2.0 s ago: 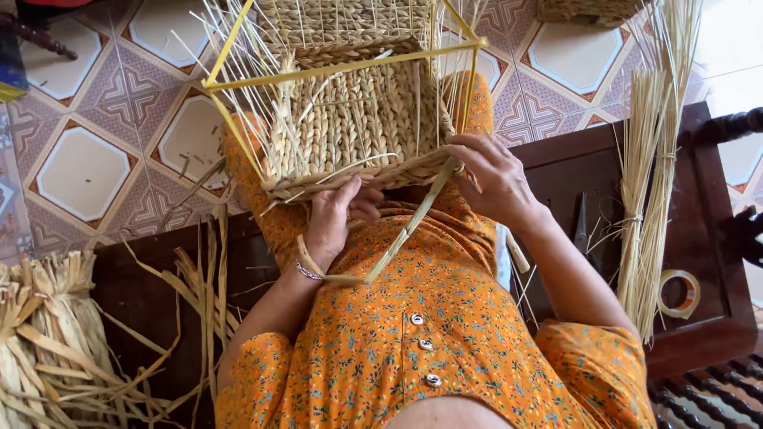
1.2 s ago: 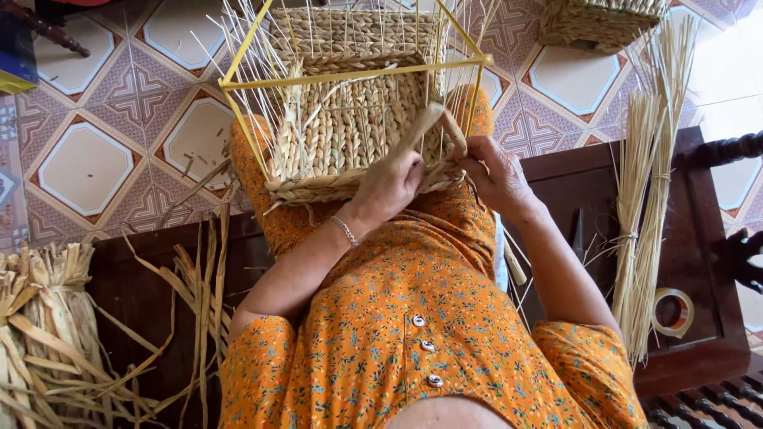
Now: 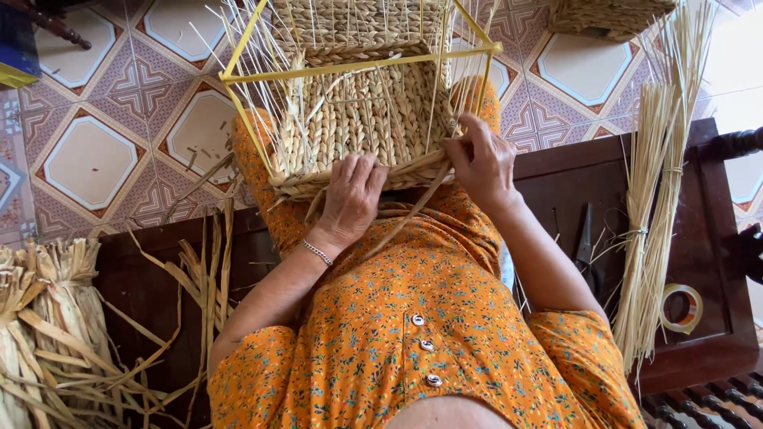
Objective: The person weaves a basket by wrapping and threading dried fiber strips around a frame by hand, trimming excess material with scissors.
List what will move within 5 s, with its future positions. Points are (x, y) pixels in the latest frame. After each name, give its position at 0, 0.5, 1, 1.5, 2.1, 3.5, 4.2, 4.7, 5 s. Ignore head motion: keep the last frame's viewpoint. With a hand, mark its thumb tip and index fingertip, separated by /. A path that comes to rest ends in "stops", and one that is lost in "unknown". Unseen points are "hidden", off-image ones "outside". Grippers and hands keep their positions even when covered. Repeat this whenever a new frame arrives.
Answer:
short greenish dried fiber strip: (399, 174) (377, 172) (391, 169) (381, 212) (389, 213) (395, 207) (342, 210) (418, 117) (320, 154)
long pale dried fiber strip: hidden hidden hidden hidden hidden (292, 166) (284, 181) (274, 221) (383, 248)
left hand: (379, 172)/(382, 165) (412, 164)/(413, 149) (423, 171)/(426, 161) (368, 156)/(361, 157) (304, 182)/(292, 174) (429, 155)/(430, 140) (405, 170)/(404, 155) (421, 142)/(416, 140) (426, 190)/(425, 182)
right hand: (444, 140)/(455, 123) (435, 161)/(428, 149) (437, 148)/(437, 144) (423, 149)/(428, 148) (435, 142)/(438, 160) (442, 166)/(448, 164) (434, 151)/(423, 138) (436, 154)/(435, 145) (426, 151)/(426, 145)

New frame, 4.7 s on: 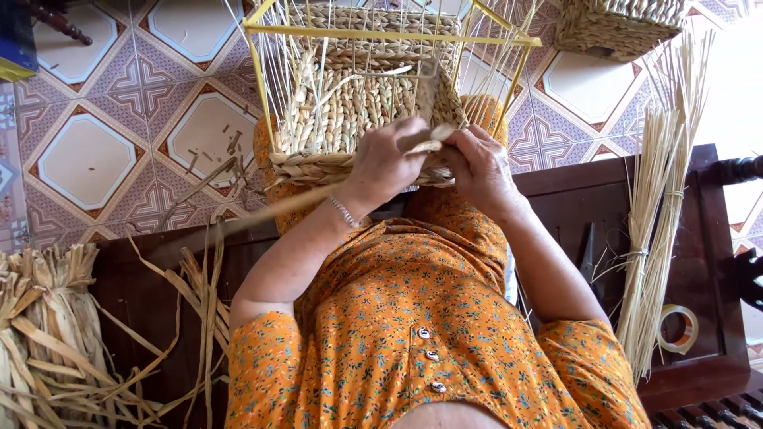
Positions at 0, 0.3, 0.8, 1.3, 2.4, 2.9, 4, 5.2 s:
woven basket with yellow frame: (372, 102) (383, 100) (380, 101) (380, 99) (378, 102) (372, 101) (376, 105) (385, 115)
short greenish dried fiber strip: (427, 113) (330, 144) (325, 186) (329, 186) (303, 216) (293, 238) hidden hidden
long pale dried fiber strip: (280, 209) (387, 239) (361, 240) (405, 194) (349, 280) (240, 142) (234, 201) (384, 187)
left hand: (429, 139)/(423, 136) (432, 184)/(432, 177) (376, 177)/(373, 176) (395, 217)/(388, 200) (417, 140)/(412, 137) (389, 172)/(389, 145) (390, 153)/(387, 133) (373, 175)/(368, 142)
right hand: (443, 150)/(443, 141) (433, 147)/(434, 141) (426, 140)/(437, 154) (425, 136)/(427, 125) (429, 166)/(425, 147) (415, 158)/(415, 149) (408, 150)/(410, 140) (405, 143)/(411, 127)

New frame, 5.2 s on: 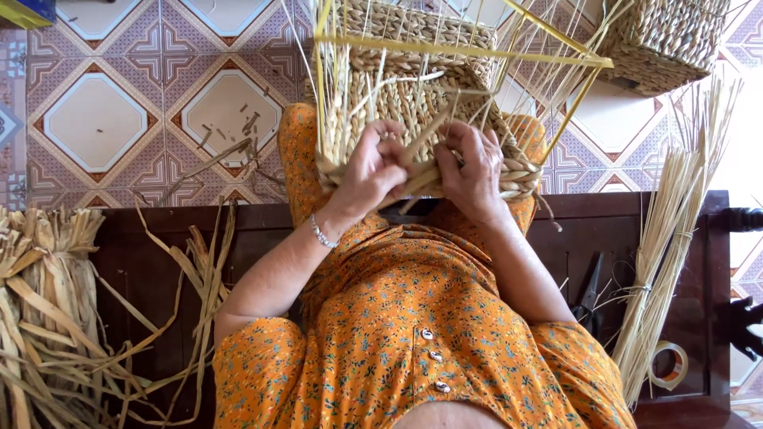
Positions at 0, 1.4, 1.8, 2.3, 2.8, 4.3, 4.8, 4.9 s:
long pale dried fiber strip: (411, 185) (241, 158) (382, 72) (277, 183) (266, 211) (325, 239) (399, 181) (400, 177)
left hand: (402, 171)/(402, 138) (398, 171)/(394, 160) (417, 147)/(416, 143) (409, 187)/(408, 160) (382, 181)/(377, 176) (379, 149)/(380, 142) (391, 171)/(388, 170) (395, 178)/(398, 174)
right hand: (438, 144)/(448, 129) (430, 167)/(434, 151) (438, 165)/(442, 147) (421, 167)/(421, 158) (417, 160)/(421, 160) (407, 186)/(397, 161) (416, 158)/(415, 146) (410, 158)/(410, 148)

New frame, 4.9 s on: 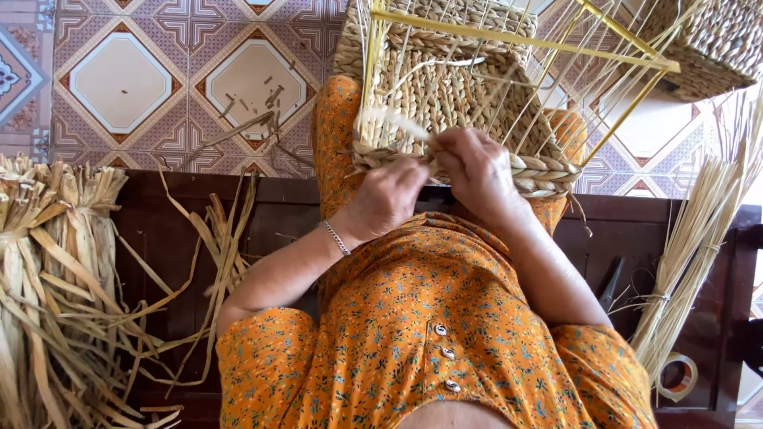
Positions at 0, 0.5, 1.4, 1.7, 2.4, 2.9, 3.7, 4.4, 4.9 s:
woven basket with yellow frame: (460, 102) (457, 104) (402, 111) (397, 104) (432, 106) (455, 101) (449, 108) (462, 104) (461, 100)
long pale dried fiber strip: (426, 170) (379, 197) (336, 222) (336, 218) (395, 178) (409, 173) (324, 81) (356, 91) (380, 164)
long tan dried fiber strip: (236, 229) (236, 229) (199, 276) (204, 275) (260, 155) (323, 136) (299, 143) (367, 166) (363, 186)
left hand: (420, 171)/(423, 167) (389, 156)/(378, 139) (232, 184)/(227, 182) (243, 188)/(239, 184) (398, 156)/(395, 147) (417, 159)/(411, 146) (380, 142)/(382, 126) (402, 170)/(402, 169) (356, 161)/(352, 161)
right hand: (438, 151)/(439, 141) (421, 152)/(421, 145) (419, 146)/(419, 146) (417, 143)/(415, 141) (419, 165)/(424, 165) (427, 140)/(444, 132) (416, 155)/(412, 143) (416, 140)/(417, 135) (405, 137)/(416, 149)

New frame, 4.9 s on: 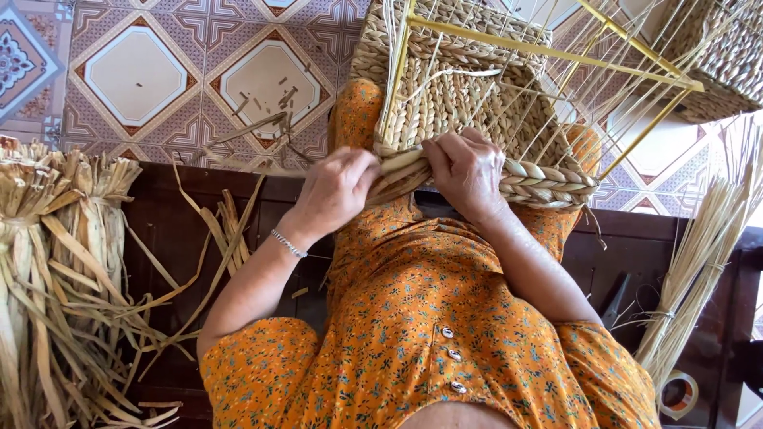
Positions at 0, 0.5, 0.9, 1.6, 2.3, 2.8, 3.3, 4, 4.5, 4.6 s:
long tan dried fiber strip: (387, 186) (300, 136) (273, 146) (315, 162) (306, 168) (369, 168) (287, 160) (422, 51) (301, 125) (289, 119)
left hand: (376, 162)/(371, 162) (394, 194)/(380, 167) (381, 160)/(392, 143) (398, 134)/(398, 130) (367, 167)/(374, 139) (363, 159)/(350, 151) (312, 169)/(289, 167) (383, 123)/(387, 98) (317, 129)/(331, 139) (314, 129)/(330, 136)
right hand: (426, 142)/(436, 154) (422, 141)/(420, 137) (410, 169)/(409, 152) (423, 156)/(428, 144) (405, 151)/(405, 147) (400, 138)/(425, 120) (382, 160)/(382, 145) (384, 145)/(389, 137) (370, 136)/(382, 136) (373, 134)/(382, 135)

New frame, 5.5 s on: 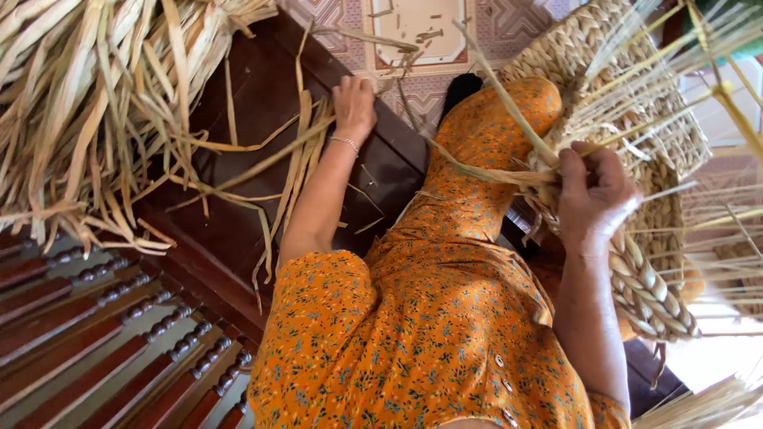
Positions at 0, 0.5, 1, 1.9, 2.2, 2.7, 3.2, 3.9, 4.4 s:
woven basket with yellow frame: (632, 191) (627, 192) (646, 190) (658, 198) (667, 199) (734, 200) (684, 149) (643, 177) (664, 198)
long tan dried fiber strip: (507, 101) (506, 105) (501, 76) (487, 94) (503, 95) hidden hidden hidden hidden
thin olive-tan dried fiber strip: (286, 151) (290, 136) (405, 132) (452, 114) (454, 99) (614, 102) outside (707, 295) outside
left hand: (367, 102)/(366, 88) (302, 84)/(298, 85) (537, 152)/(538, 141) (492, 194)/(489, 177) (523, 130)/(527, 123) (500, 180)/(508, 166) (541, 27)/(536, 2) (585, 205)/(579, 196) (711, 254)/(730, 252)
right hand: (571, 152)/(578, 149) (571, 157)/(577, 153) (566, 172)/(604, 138) (558, 175)/(575, 149) (550, 173)/(570, 150) (678, 160)/(704, 139) outside (706, 307)/(731, 298) (701, 303)/(702, 300)

